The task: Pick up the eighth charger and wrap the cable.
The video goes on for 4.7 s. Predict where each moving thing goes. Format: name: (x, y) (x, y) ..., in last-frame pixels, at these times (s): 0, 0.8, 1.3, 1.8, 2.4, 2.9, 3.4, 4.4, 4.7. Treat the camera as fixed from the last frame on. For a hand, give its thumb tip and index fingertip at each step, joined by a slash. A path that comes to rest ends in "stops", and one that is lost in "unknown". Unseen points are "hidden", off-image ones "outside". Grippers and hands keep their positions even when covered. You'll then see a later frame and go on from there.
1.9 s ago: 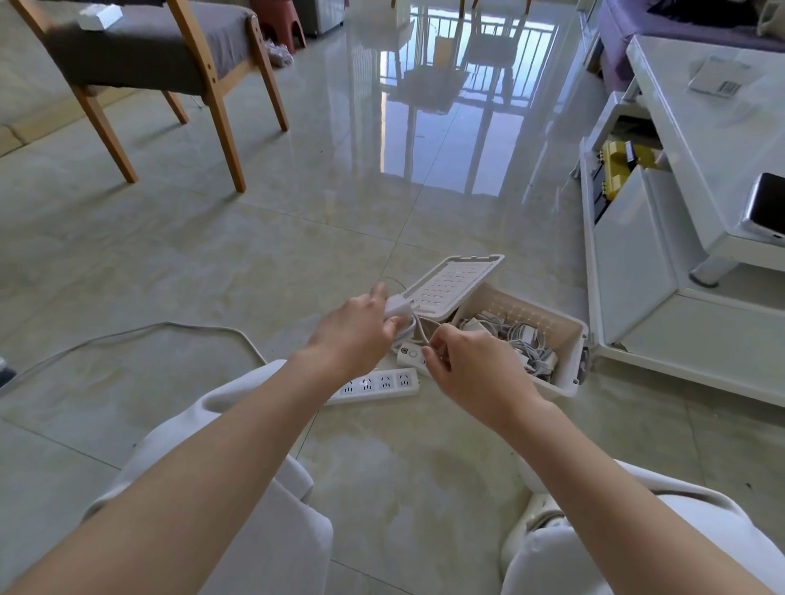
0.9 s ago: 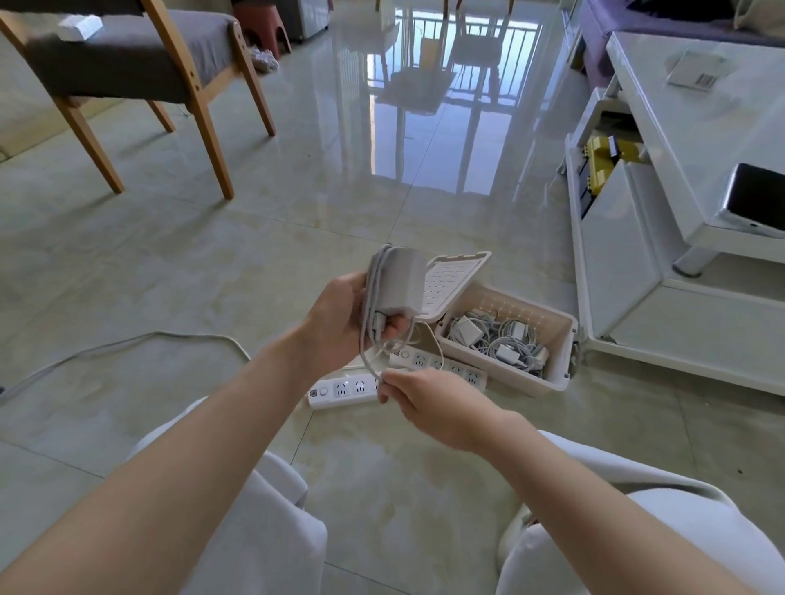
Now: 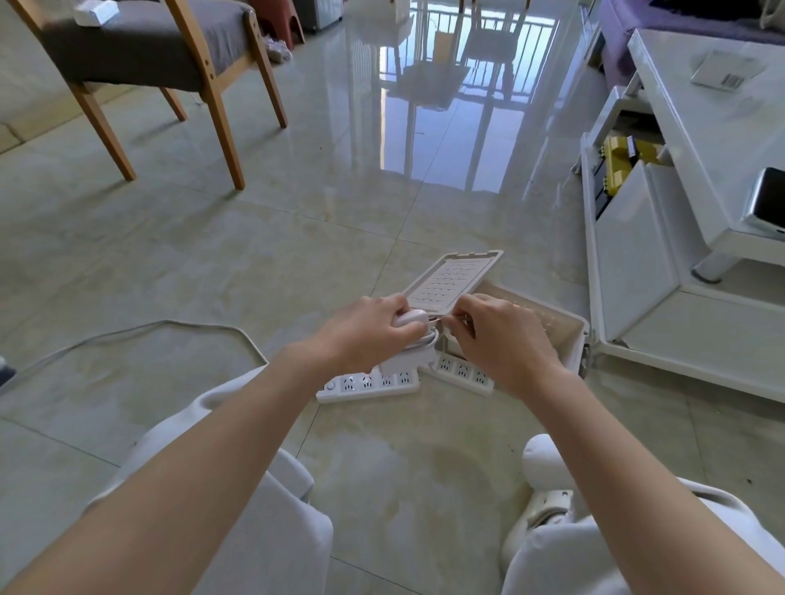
white charger with cable: (411, 346) (402, 298) (414, 284) (422, 300) (401, 341) (396, 298) (400, 275) (406, 277) (420, 298)
left hand: (426, 321)/(411, 327) (406, 288)/(386, 292) (396, 256)/(408, 279) (414, 283)/(432, 300) (409, 317)/(397, 331) (398, 282)/(378, 295) (366, 240)/(416, 272) (412, 250)/(427, 270) (430, 272)/(439, 297)
right hand: (442, 308)/(455, 312) (443, 320)/(438, 327) (384, 374)/(379, 357) (421, 357)/(435, 376) (457, 319)/(459, 329) (415, 349)/(400, 343) (392, 372)/(374, 351) (431, 337)/(432, 347) (477, 315)/(486, 309)

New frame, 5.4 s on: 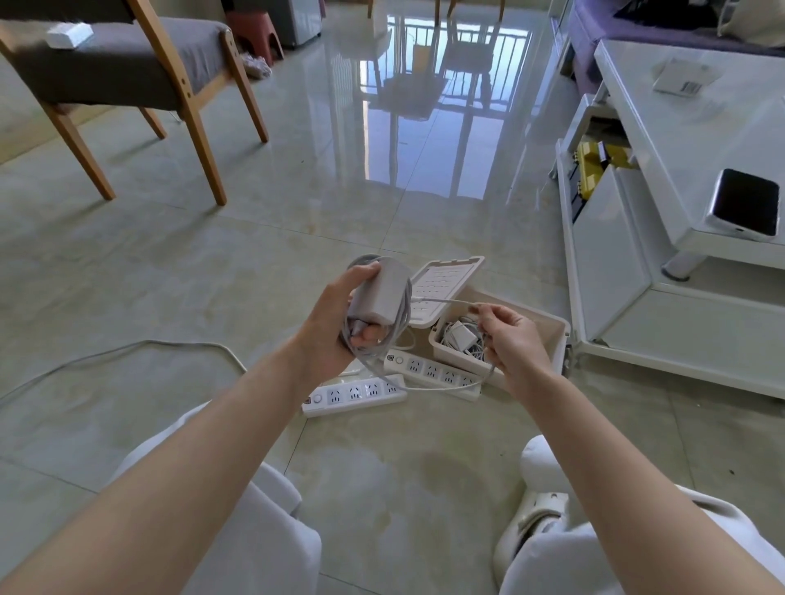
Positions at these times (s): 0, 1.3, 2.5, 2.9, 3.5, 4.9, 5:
white charger with cable: (381, 298) (400, 313) (358, 301) (388, 300) (405, 311) (420, 330) (416, 332)
left hand: (383, 272)/(400, 296) (398, 275)/(409, 323) (355, 258)/(353, 296) (373, 263)/(401, 303) (398, 279)/(427, 320) (417, 291)/(429, 321) (412, 291)/(420, 331)
right hand: (479, 308)/(464, 310) (428, 323)/(427, 307) (514, 301)/(490, 306) (470, 324)/(452, 337) (431, 331)/(419, 327) (447, 322)/(444, 327) (468, 312)/(463, 315)

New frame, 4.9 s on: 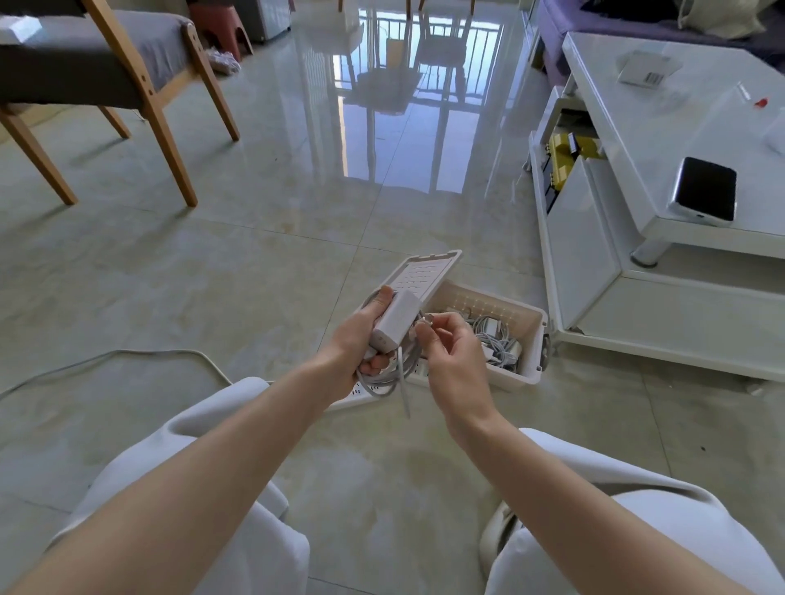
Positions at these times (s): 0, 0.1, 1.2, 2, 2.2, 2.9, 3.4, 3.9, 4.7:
white charger with cable: (394, 328) (390, 330) (374, 311) (375, 311) (379, 313) (390, 321) (389, 332) (384, 320) (426, 307)
left hand: (390, 289)/(404, 318) (385, 288)/(396, 329) (358, 280)/(386, 318) (358, 283)/(387, 322) (369, 281)/(405, 319) (380, 292)/(410, 326) (383, 297)/(393, 334) (371, 287)/(395, 316) (413, 265)/(426, 304)
right hand: (420, 318)/(417, 323) (440, 307)/(435, 311) (433, 328)/(413, 329) (407, 359)/(401, 319) (424, 366)/(410, 319) (428, 312)/(407, 304) (412, 322)/(406, 316) (430, 310)/(425, 310) (448, 290)/(428, 311)

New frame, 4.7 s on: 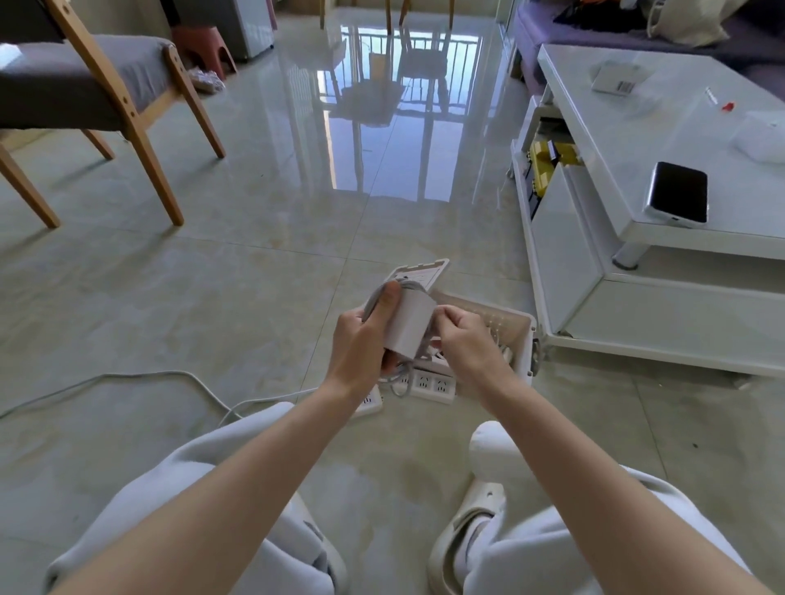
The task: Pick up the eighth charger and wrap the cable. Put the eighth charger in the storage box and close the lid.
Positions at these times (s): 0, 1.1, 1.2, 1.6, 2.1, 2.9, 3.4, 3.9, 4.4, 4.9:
white charger with cable: (407, 323) (441, 315) (452, 321) (447, 308) (437, 308) (458, 312) hidden hidden hidden hidden
perforated storage box lid: (416, 277) (416, 277) (416, 277) (416, 277) (416, 281) (451, 271) (468, 308) (470, 311) (467, 317) (469, 318)
left hand: (395, 280)/(409, 318) (436, 341)/(423, 325) (425, 334)/(418, 320) (423, 315)/(410, 304) (418, 310)/(412, 303) (437, 321)/(438, 309) (411, 360)/(430, 346) (434, 365)/(440, 353) (410, 326)/(393, 327) (408, 333)/(408, 312)
right hand: (431, 303)/(412, 325) (424, 332)/(444, 318) (438, 339)/(457, 327) (440, 327)/(454, 304) (429, 323)/(439, 290) (472, 305)/(471, 303) (460, 375)/(461, 355) (460, 340)/(469, 322) (450, 350)/(465, 324) (450, 354)/(466, 327)

